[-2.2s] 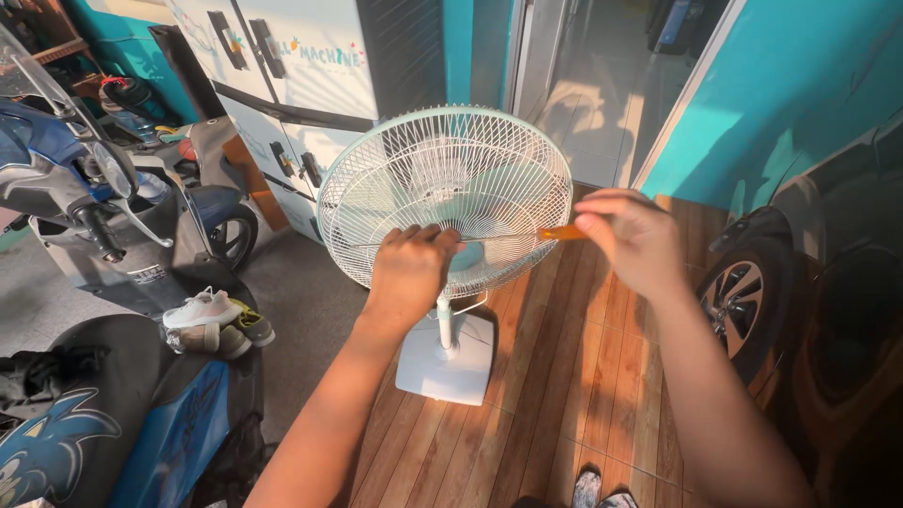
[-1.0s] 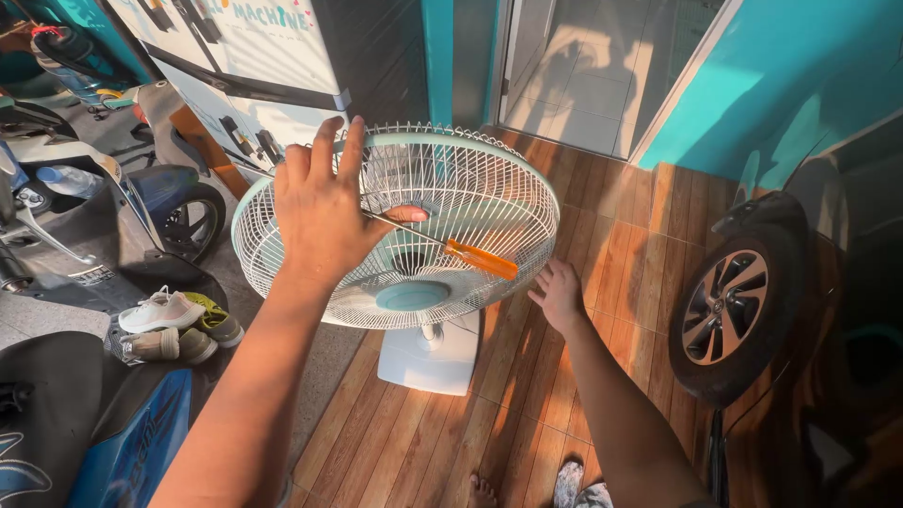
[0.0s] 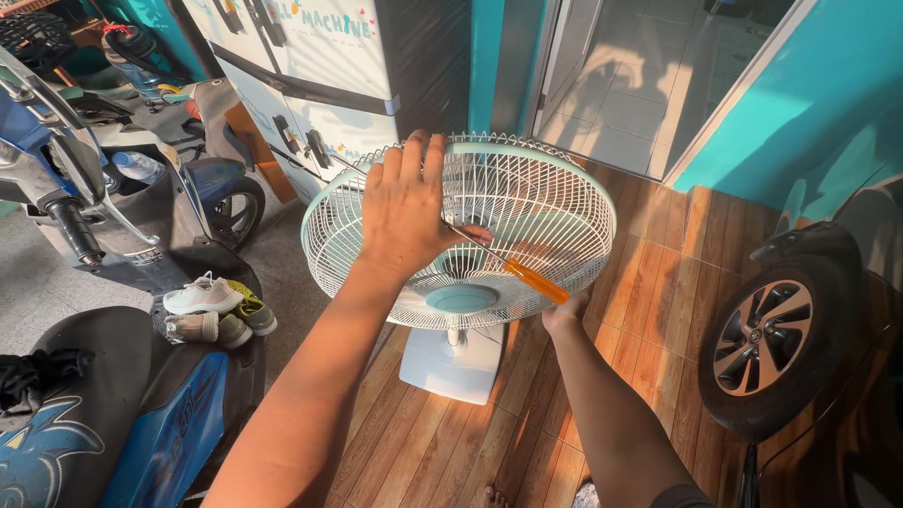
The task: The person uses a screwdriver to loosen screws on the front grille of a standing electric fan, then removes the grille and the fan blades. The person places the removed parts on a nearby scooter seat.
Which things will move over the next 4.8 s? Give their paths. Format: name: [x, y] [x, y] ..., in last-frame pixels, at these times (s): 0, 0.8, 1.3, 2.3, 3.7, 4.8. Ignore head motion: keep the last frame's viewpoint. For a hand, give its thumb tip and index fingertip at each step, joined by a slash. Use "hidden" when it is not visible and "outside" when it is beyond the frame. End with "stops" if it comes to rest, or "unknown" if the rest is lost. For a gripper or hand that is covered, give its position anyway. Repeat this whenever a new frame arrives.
orange-handled screwdriver: [497, 257] [497, 256] [499, 253] [285, 255] [301, 263] [299, 262]
left hand: [488, 248]/[434, 134] [492, 252]/[435, 141] [498, 245]/[430, 137] [316, 251]/[315, 256] [326, 251]/[331, 266] [322, 251]/[329, 264]
right hand: [590, 279]/[578, 272] [595, 278]/[581, 260] [616, 255]/[608, 255] [635, 196]/[624, 197] [608, 172]/[613, 168] [609, 171]/[614, 174]

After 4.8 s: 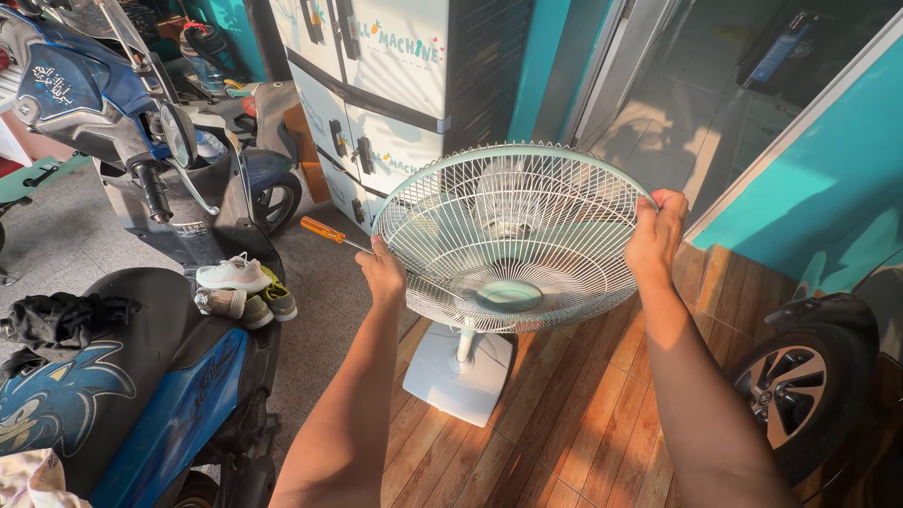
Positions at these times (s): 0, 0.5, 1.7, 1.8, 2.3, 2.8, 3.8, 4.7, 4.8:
orange-handled screwdriver: [350, 244] [346, 247] [343, 237] [341, 238] [320, 244] [261, 260] [251, 351] outside [97, 502]
front fan grille with mint rim: [511, 243] [516, 241] [512, 254] [512, 256] [503, 268] [468, 293] [524, 410] outside [366, 500]
left hand: [373, 237]/[374, 252] [373, 241]/[366, 252] [371, 237]/[370, 246] [368, 236]/[368, 245] [349, 245]/[345, 252] [293, 262]/[296, 255] [292, 358]/[295, 344] outside/[224, 458] [105, 478]/[221, 455]
right hand: [645, 199]/[649, 203] [648, 198]/[655, 204] [664, 235]/[664, 231] [663, 238]/[663, 235] [665, 250]/[667, 249] [664, 288]/[643, 290] [754, 440]/[767, 457] outside outside

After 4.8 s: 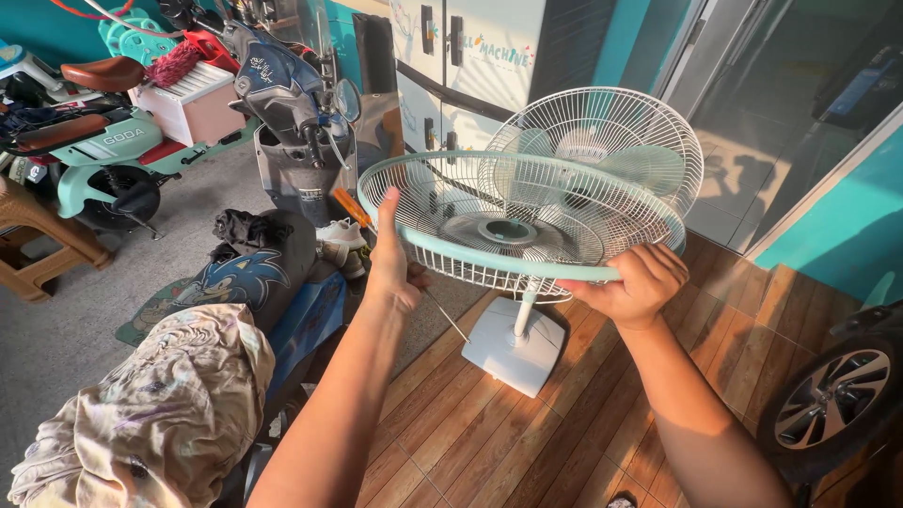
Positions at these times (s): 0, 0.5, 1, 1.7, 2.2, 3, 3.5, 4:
orange-handled screwdriver: [368, 224] [366, 243] [329, 221] [138, 289] outside [90, 385] [94, 388] [100, 379]
front fan grille with mint rim: [519, 226] [506, 205] [477, 194] [310, 200] [209, 237] [225, 311] stops
left hand: [387, 198]/[419, 228] [411, 257]/[414, 252] [389, 258]/[370, 225] [204, 295]/[165, 288] [49, 323]/[46, 339] [124, 407]/[108, 429] [120, 402]/[90, 419] [98, 408]/[89, 411]
right hand: [556, 280]/[618, 279] [599, 248]/[602, 253] [630, 220]/[617, 211] [460, 219]/[461, 183] [358, 202]/[352, 203] [339, 262]/[334, 264] [346, 263]/[344, 268] [348, 267]/[347, 265]

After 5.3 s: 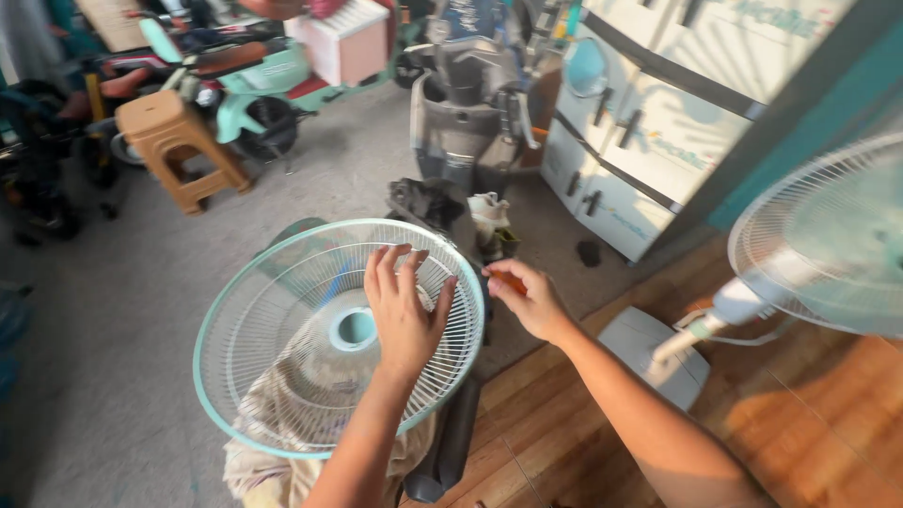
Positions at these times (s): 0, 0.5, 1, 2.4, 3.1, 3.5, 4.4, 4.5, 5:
orange-handled screwdriver: [491, 274] [622, 272] [783, 251] [788, 198] [810, 202] [815, 208] [804, 213] [801, 210] [805, 203]
white standing fan: [762, 286] [762, 286] [762, 286] [790, 256] [797, 252] [797, 247] [798, 243] [795, 248] [798, 255]
black fan blade nut: [891, 270] [891, 270] [891, 270] [860, 258] [864, 261] [860, 264] [855, 273] [856, 277] [873, 254]
left hand: [447, 282]/[421, 254] [652, 297]/[666, 306] [797, 308]/[777, 322] [759, 198]/[750, 189] [760, 202]/[756, 195] [768, 201]/[754, 203] [761, 202]/[750, 203] [763, 200]/[754, 201] [752, 203]/[756, 197]
right hand: [489, 283]/[483, 274] [672, 317]/[666, 315] [880, 338]/[867, 328] [824, 268]/[880, 267] [832, 271]/[879, 272] [830, 276]/[873, 279] [839, 289]/[810, 292] [865, 298]/[839, 297] [833, 279]/[884, 265]

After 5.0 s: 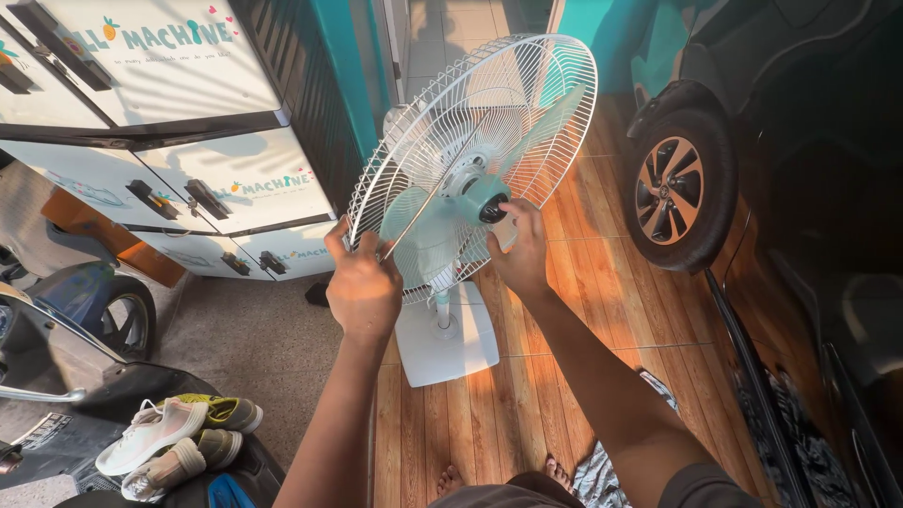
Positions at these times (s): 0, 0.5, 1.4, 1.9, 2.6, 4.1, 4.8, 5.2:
right hand: [491, 233]/[505, 204] [486, 218]/[504, 201] [488, 240]/[505, 199] [496, 236]/[511, 204] [481, 231]/[512, 200] [482, 231]/[503, 198] [496, 212]/[512, 204] [482, 227]/[502, 202]

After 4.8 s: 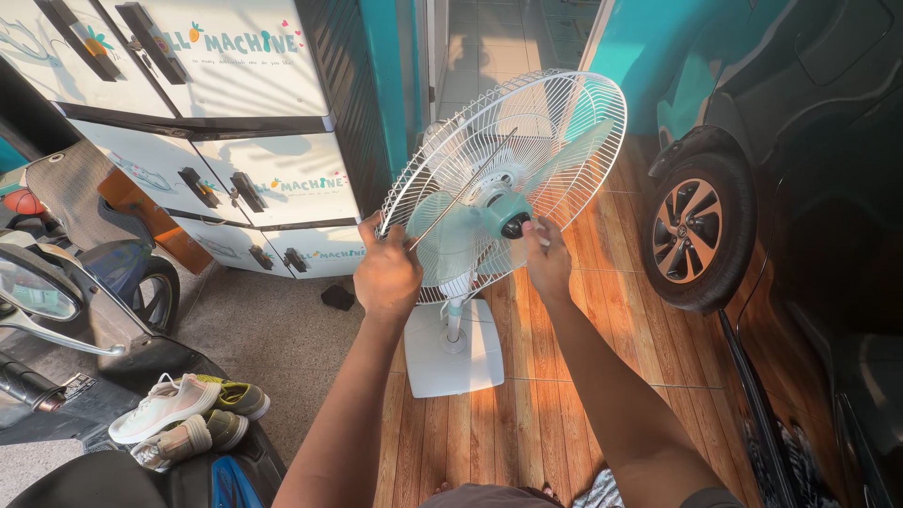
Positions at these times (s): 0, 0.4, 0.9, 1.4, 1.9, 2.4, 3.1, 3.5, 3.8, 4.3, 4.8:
right hand: [522, 227]/[538, 222] [507, 239]/[529, 218] [535, 221]/[531, 229] [504, 237]/[527, 211] [536, 214]/[517, 243] [502, 241]/[527, 212] [537, 222]/[509, 245] [504, 247]/[530, 215] [504, 236]/[526, 214] [537, 216]/[534, 220] [505, 236]/[530, 218]

